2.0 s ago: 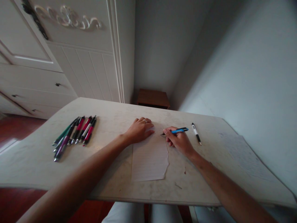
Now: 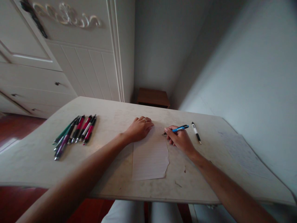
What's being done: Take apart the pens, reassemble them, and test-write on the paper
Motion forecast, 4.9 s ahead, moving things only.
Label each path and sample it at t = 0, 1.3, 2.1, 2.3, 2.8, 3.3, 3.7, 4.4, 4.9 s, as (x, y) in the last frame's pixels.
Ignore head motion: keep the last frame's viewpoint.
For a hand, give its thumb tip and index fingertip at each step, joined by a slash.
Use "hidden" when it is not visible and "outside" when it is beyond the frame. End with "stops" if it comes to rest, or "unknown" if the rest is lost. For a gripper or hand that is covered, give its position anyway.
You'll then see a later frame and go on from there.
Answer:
blue pen: (175, 130) (174, 132) (175, 133) (174, 134) (178, 131) (180, 125) (180, 118) (173, 126) (170, 126)
torn sheet of lined paper: (150, 154) (150, 154) (150, 154) (150, 154) (150, 154) (154, 148) stops
left hand: (151, 127)/(154, 127) (151, 127)/(153, 127) (152, 128)/(153, 127) (152, 128)/(154, 127) (152, 129)/(154, 127) (149, 122)/(152, 119) (141, 119)/(145, 118) stops
right hand: (165, 129)/(166, 134) (164, 132)/(163, 136) (165, 132)/(164, 136) (163, 134)/(163, 140) (168, 130)/(167, 134) (171, 127)/(174, 115) (181, 123)/(180, 110) (172, 129)/(169, 123) (170, 130)/(167, 126)

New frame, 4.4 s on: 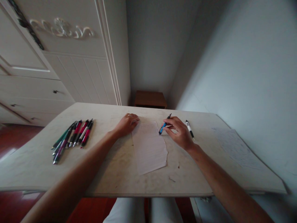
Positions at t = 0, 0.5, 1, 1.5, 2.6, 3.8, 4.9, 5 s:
blue pen: (165, 125) (163, 125) (163, 122) (168, 121) (195, 120) (190, 127) (188, 130) (188, 130)
right hand: (164, 128)/(162, 122) (163, 129)/(160, 125) (164, 129)/(161, 123) (166, 123)/(166, 127) (192, 123)/(193, 123) (189, 129)/(189, 128) (185, 125)/(185, 124) (185, 122)/(187, 122)

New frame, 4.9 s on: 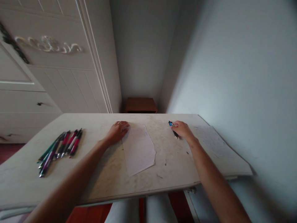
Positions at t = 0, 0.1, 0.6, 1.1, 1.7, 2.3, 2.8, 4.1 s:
red pen with black grip: (76, 144) (76, 144) (74, 144) (71, 145) (114, 134) (144, 126) (124, 127) (119, 130)
left hand: (128, 128)/(130, 126) (127, 128)/(130, 127) (96, 132)/(95, 127) (76, 146)/(74, 148) (112, 135)/(112, 138) (139, 124)/(136, 121) (126, 116)/(126, 115) (112, 116)/(112, 125)
right hand: (172, 126)/(172, 126) (172, 124)/(173, 124) (165, 121)/(171, 131) (161, 125)/(169, 134) (155, 131)/(162, 138) (152, 131)/(151, 123) (148, 134)/(147, 131) (147, 135)/(146, 136)

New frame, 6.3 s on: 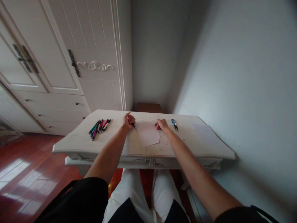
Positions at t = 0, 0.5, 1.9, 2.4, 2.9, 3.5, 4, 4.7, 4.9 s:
red pen with black grip: (132, 123) (127, 122) (128, 122) (127, 119) (127, 117) (130, 119) (131, 118) (129, 120) (129, 120)
left hand: (131, 112)/(128, 118) (125, 113)/(121, 119) (125, 116)/(123, 116) (123, 116)/(125, 114) (123, 115)/(127, 113) (125, 113)/(127, 115) (126, 112)/(129, 116) (126, 112)/(126, 117) (125, 112)/(126, 117)

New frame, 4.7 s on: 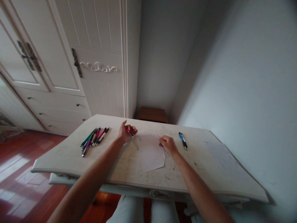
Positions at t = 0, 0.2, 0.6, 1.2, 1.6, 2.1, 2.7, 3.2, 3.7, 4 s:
red pen with black grip: (130, 132) (130, 132) (130, 137) (130, 135) (132, 134) (135, 134) (134, 134) (145, 130) stops
torn sheet of lined paper: (152, 152) (152, 152) (151, 152) (153, 156) (156, 158) (156, 158) (156, 156) (153, 150) stops
left hand: (127, 121)/(127, 129) (126, 121)/(127, 129) (130, 120)/(129, 131) (135, 120)/(131, 132) (134, 119)/(133, 130) (133, 119)/(137, 129) (133, 119)/(136, 129) (141, 125)/(140, 128) (140, 122)/(141, 127) (136, 120)/(142, 124)
right hand: (159, 137)/(159, 145) (159, 137)/(159, 145) (158, 137)/(159, 145) (152, 134)/(156, 141) (153, 137)/(157, 144) (153, 137)/(156, 144) (152, 138)/(154, 144) (153, 136)/(151, 131) (153, 135)/(151, 135) (152, 136)/(151, 139)

